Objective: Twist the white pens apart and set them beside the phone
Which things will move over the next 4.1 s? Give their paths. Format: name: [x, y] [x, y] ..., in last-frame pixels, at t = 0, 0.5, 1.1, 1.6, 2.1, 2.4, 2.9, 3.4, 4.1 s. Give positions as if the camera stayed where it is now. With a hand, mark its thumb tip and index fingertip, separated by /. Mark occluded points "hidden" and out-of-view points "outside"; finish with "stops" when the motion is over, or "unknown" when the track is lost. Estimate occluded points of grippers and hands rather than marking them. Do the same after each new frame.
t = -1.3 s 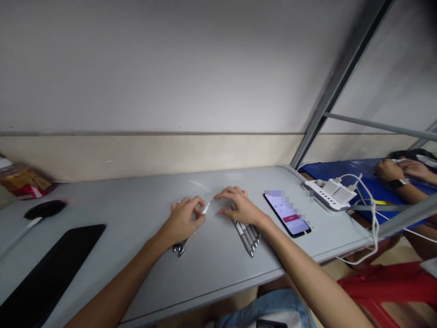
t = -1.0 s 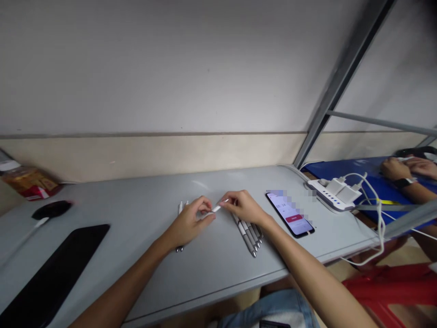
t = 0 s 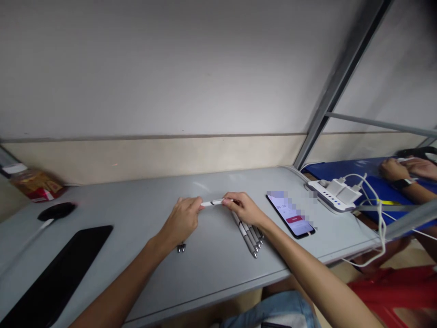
left hand: [196, 207]/[200, 214] [199, 205]/[201, 212] [203, 206]/[202, 213] [205, 207]/[205, 211] [202, 204]/[204, 209] [202, 205]/[202, 212] [198, 204]/[204, 203] [203, 206]/[205, 209] [202, 205]/[205, 209]
right hand: [224, 201]/[228, 210] [226, 199]/[230, 210] [224, 203]/[223, 199] [226, 202]/[224, 202] [223, 202]/[221, 196] [227, 204]/[224, 203] [235, 197]/[230, 196] [225, 203]/[220, 201] [224, 200]/[225, 208]

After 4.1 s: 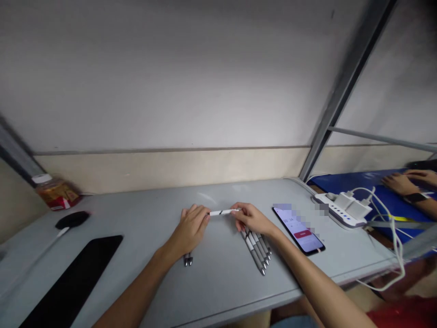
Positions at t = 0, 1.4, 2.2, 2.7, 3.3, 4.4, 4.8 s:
white pen with gray grip: [216, 213] [217, 216] [218, 215] [258, 207] [258, 210] [257, 208] [240, 226]
white pen with gray grip: [190, 259] [190, 259] [190, 259] [190, 259] [194, 240] [197, 237] [198, 239]
left hand: [210, 217]/[212, 221] [212, 220]/[214, 223] [207, 217]/[209, 221] [200, 218]/[203, 212] [197, 224]/[203, 215] [200, 223]/[204, 216] [203, 222]/[207, 216]
right hand: [232, 213]/[232, 220] [231, 214]/[231, 220] [231, 211]/[235, 225] [258, 188]/[257, 184] [257, 188]/[257, 186] [257, 189]/[256, 185] [235, 207]/[232, 204]

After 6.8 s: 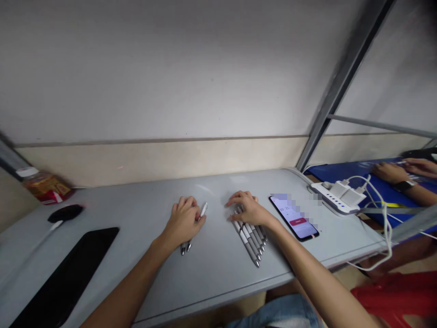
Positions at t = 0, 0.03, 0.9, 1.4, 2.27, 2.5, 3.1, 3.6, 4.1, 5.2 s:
white pen with gray grip: [197, 226] [197, 226] [215, 206] [215, 203] [215, 205] [215, 205] [217, 208] [217, 201] stops
left hand: [204, 217]/[196, 223] [205, 216]/[198, 222] [212, 210]/[215, 210] [209, 208]/[211, 209] [207, 208]/[208, 212] [208, 208]/[209, 211] [208, 209]/[209, 215] [205, 207]/[212, 204] [205, 208]/[211, 207] [209, 209]/[210, 213]
right hand: [230, 220]/[226, 207] [230, 217]/[227, 205] [230, 199]/[236, 211] [231, 196]/[234, 211] [228, 203]/[226, 203] [228, 202]/[228, 207] [228, 205]/[226, 209] [237, 199]/[230, 197] [231, 201]/[226, 198] [229, 202]/[229, 208]

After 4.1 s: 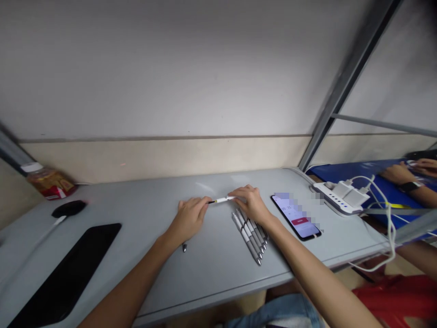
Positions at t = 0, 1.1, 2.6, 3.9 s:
white pen with gray grip: [216, 201] [218, 201] [214, 206] [251, 198]
left hand: [207, 205]/[212, 205] [211, 207]/[211, 211] [207, 207]/[207, 215] [191, 203]/[183, 204]
right hand: [233, 199]/[228, 197] [231, 200]/[230, 206] [227, 206]/[228, 209] [250, 179]/[249, 176]

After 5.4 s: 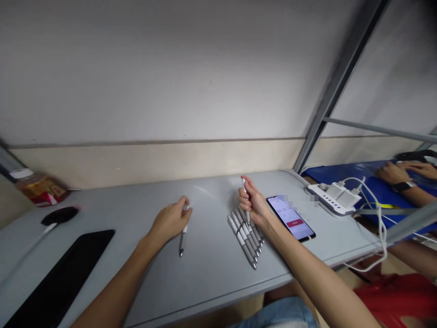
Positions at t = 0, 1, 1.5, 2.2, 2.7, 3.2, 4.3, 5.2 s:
white pen with gray grip: [247, 201] [239, 202] [232, 239] [240, 247] stops
white pen with gray grip: [184, 231] [189, 229] [190, 229] [191, 227] [200, 227] [206, 228] [214, 208] [206, 208]
left hand: [191, 209]/[189, 208] [193, 213]/[193, 209] [193, 213]/[194, 211] [192, 209]/[195, 207] [198, 208]/[200, 206] [213, 222]/[220, 209] [202, 211]/[202, 219] [204, 209]/[206, 213]
right hand: [245, 182]/[244, 180] [240, 185]/[235, 181] [219, 220]/[224, 216] [223, 236]/[218, 216] [224, 235]/[220, 215] [220, 212]/[215, 207] [225, 202]/[230, 215] [225, 205]/[222, 200]

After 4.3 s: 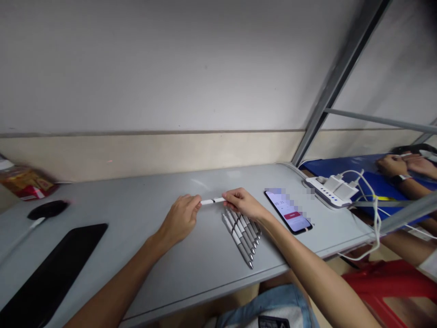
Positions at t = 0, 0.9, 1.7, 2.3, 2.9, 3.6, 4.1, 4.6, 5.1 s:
left hand: [198, 204]/[198, 212] [200, 202]/[202, 206] [202, 203]/[208, 200] [197, 201]/[203, 200] [202, 204]/[205, 205] [204, 206]/[204, 210] [201, 205]/[205, 206] [202, 205]/[205, 207] [199, 204]/[198, 212]
right hand: [222, 196]/[227, 208] [221, 198]/[219, 193] [230, 198]/[224, 195] [231, 195]/[224, 193] [224, 200]/[219, 197] [219, 203]/[219, 202] [222, 199]/[223, 205] stops

